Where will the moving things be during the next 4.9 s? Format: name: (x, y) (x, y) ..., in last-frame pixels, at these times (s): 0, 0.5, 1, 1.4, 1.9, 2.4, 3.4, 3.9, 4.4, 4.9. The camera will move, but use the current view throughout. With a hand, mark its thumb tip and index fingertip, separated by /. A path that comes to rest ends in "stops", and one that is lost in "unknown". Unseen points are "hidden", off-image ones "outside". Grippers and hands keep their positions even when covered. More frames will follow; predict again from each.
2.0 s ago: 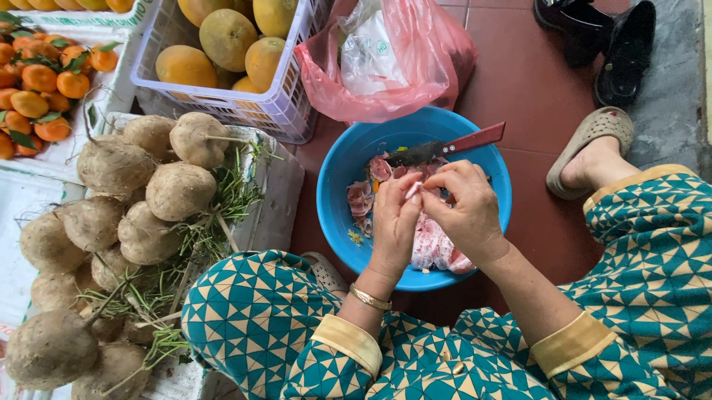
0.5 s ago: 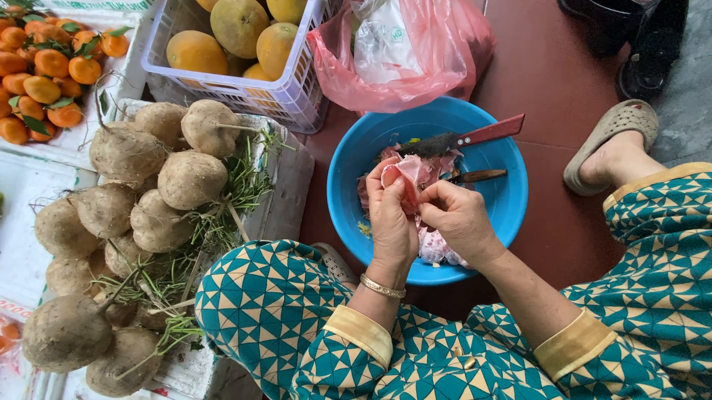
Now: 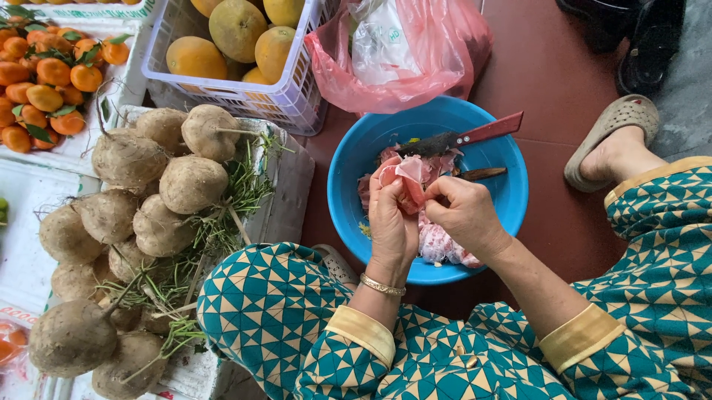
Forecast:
pink pomelo segment: (405, 184) (406, 188) (410, 189) (422, 200) (432, 202) (410, 201) (429, 179) (436, 176) (439, 179) (444, 181)
left hand: (401, 180)/(391, 156) (390, 176)/(392, 160) (386, 165)/(397, 171) (420, 170)/(425, 180) (427, 177)/(431, 184) (401, 184)/(405, 176) (425, 189)/(416, 160) (437, 190)/(424, 159) (440, 191)/(428, 158) (430, 193)/(430, 163)
right hand: (427, 203)/(426, 202) (427, 206)/(428, 194) (434, 200)/(433, 200) (458, 178)/(450, 150) (448, 164)/(457, 166) (451, 169)/(452, 155) (456, 165)/(453, 154) (465, 157)/(460, 159) (468, 155)/(468, 163) (484, 155)/(473, 150)

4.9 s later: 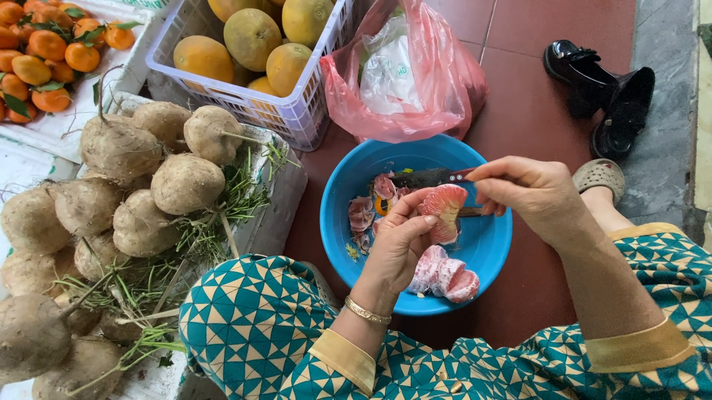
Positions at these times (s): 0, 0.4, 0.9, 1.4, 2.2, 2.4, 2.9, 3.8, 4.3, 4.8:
pink pomelo segment: (444, 209) (442, 208) (438, 207) (429, 210) (443, 214) (443, 216) (440, 220) (409, 202) (406, 204) (405, 207)
left hand: (431, 219)/(431, 191) (432, 217)/(429, 193) (442, 216)/(438, 181) (442, 219)/(431, 191) (449, 218)/(449, 190) (446, 220)/(452, 198) (433, 214)/(443, 199) (410, 203)/(404, 181) (382, 197)/(394, 180) (376, 196)/(391, 178)
right hand: (484, 190)/(474, 183) (463, 202)/(460, 199) (456, 215)/(450, 213) (450, 210)/(450, 202) (465, 219)/(459, 219) (465, 219)/(459, 214) (460, 220)/(455, 217) (429, 227)/(424, 228) (423, 234)/(418, 231) (420, 232)/(420, 227)

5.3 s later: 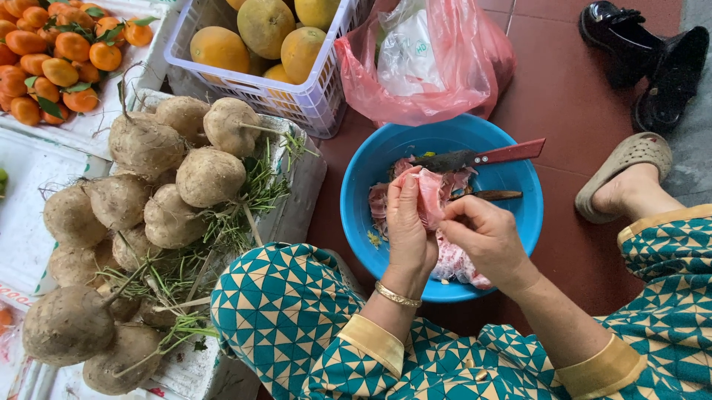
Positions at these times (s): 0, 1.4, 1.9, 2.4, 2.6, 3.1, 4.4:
pink pomelo segment: (426, 196) (407, 190) (421, 184) (428, 189) (431, 187) (442, 187) (431, 199)
left hand: (411, 177)/(414, 168) (382, 174)/(402, 168) (389, 172)/(412, 160) (419, 179)/(421, 163) (416, 179)/(421, 163) (420, 179)/(428, 168) (420, 179)/(422, 181)
right hand: (440, 227)/(440, 223) (469, 193)/(470, 181) (436, 192)/(439, 171) (443, 194)/(442, 174) (456, 189)/(455, 171) (450, 192)/(449, 177) (445, 196)/(440, 192)

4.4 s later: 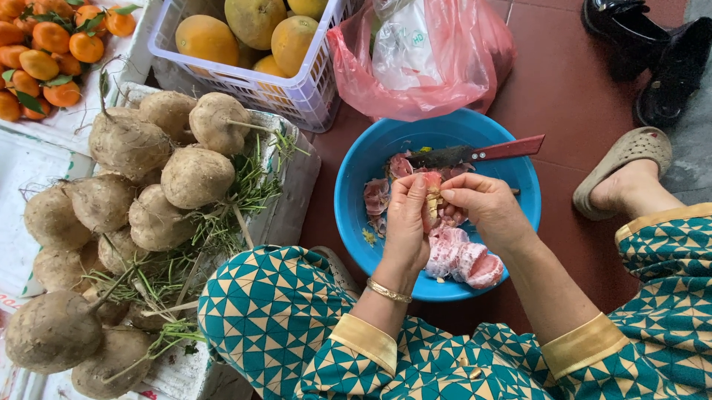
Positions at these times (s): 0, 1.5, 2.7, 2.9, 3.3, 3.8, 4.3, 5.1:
pink pomelo segment: (431, 197) (427, 189) (418, 191) (418, 191) (417, 191) (412, 192) (416, 197) (414, 198)
left hand: (419, 176)/(421, 178) (435, 185)/(426, 180) (403, 175)/(405, 172) (401, 173)/(404, 170) (398, 174)/(403, 170) (389, 175)/(402, 174) (398, 175)/(422, 165) (384, 171)/(418, 172)
right hand: (445, 194)/(440, 190) (433, 192)/(439, 191) (434, 204)/(433, 193) (433, 206)/(438, 187) (440, 202)/(439, 192) (445, 195)/(446, 192) (443, 201)/(439, 177) (475, 169)/(476, 157)

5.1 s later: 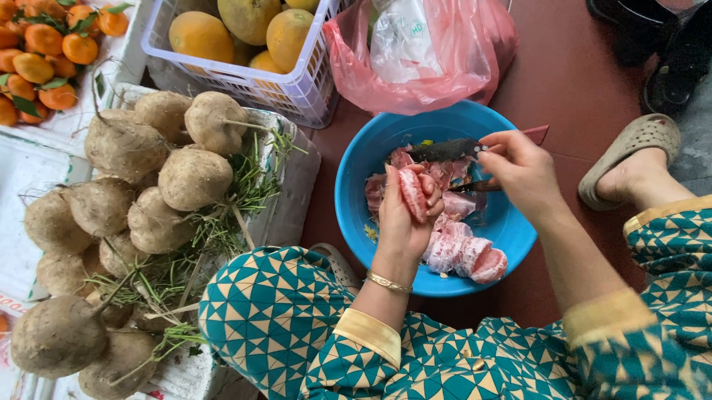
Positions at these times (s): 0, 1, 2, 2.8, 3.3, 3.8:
small knife with brown wooden handle: (478, 186) (496, 201) (436, 223) (443, 221) (438, 219) (447, 223)
left hand: (382, 166)/(416, 166) (372, 165)/(401, 168) (378, 170)/(407, 173) (380, 174)/(403, 175) (388, 174)/(410, 180) (392, 176)/(411, 173)
right hand: (476, 162)/(476, 149) (511, 194)/(482, 177) (444, 242)/(432, 194) (442, 232)/(430, 191) (430, 236)/(429, 207) (456, 242)/(442, 221)

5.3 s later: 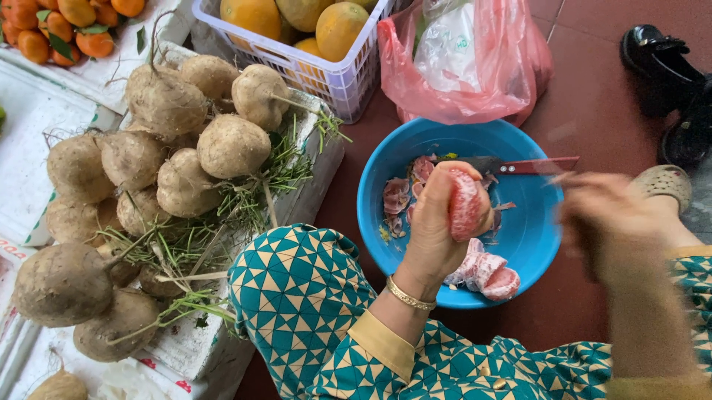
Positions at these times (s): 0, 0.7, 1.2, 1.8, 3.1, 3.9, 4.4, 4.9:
pink pomelo segment: (464, 203) (478, 201) (485, 206) (493, 216) (505, 232) (428, 190) (429, 195) (465, 191)
small knife with brown wooden handle: hidden (507, 235) (520, 231) (574, 282) (576, 268) (507, 200) (531, 190) (531, 190)
left hand: (449, 173)/(475, 176) (455, 183)/(481, 180) (465, 189)/(488, 186) (469, 192)/(495, 194) (501, 215)/(511, 214) (403, 165)/(425, 167) (401, 175)/(420, 182) (430, 169)/(459, 178)
right hand: (583, 202)/(572, 184) (501, 261)/(500, 198) (500, 259)/(497, 203) (548, 251)/(531, 199) (558, 248)/(534, 228) (512, 211)/(509, 199) (477, 188)/(484, 184) (473, 202)/(468, 179)

